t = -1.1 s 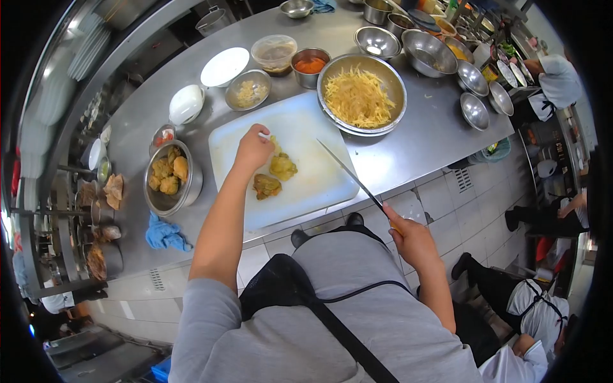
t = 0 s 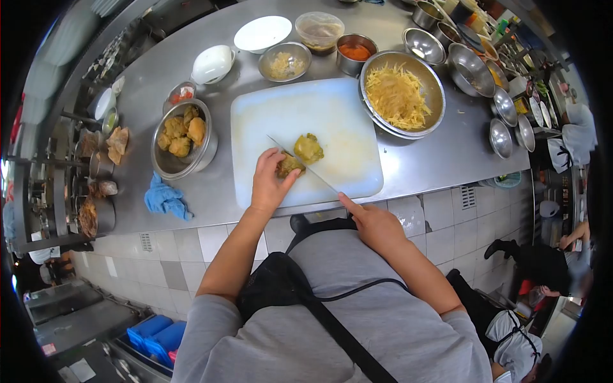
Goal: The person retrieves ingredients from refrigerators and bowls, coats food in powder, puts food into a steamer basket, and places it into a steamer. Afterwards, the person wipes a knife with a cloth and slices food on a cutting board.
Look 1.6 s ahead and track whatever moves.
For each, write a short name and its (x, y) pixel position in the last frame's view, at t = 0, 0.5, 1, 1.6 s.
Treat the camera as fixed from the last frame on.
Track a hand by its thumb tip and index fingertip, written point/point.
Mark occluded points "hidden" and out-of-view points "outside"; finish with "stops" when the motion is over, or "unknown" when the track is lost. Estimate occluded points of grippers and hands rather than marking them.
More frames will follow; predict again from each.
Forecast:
long knife with yellow handle: (318, 176) (327, 191) (338, 200) (313, 175)
right hand: (361, 218)/(343, 194) (379, 241)/(354, 212) (395, 253)/(367, 224) (362, 221)/(337, 192)

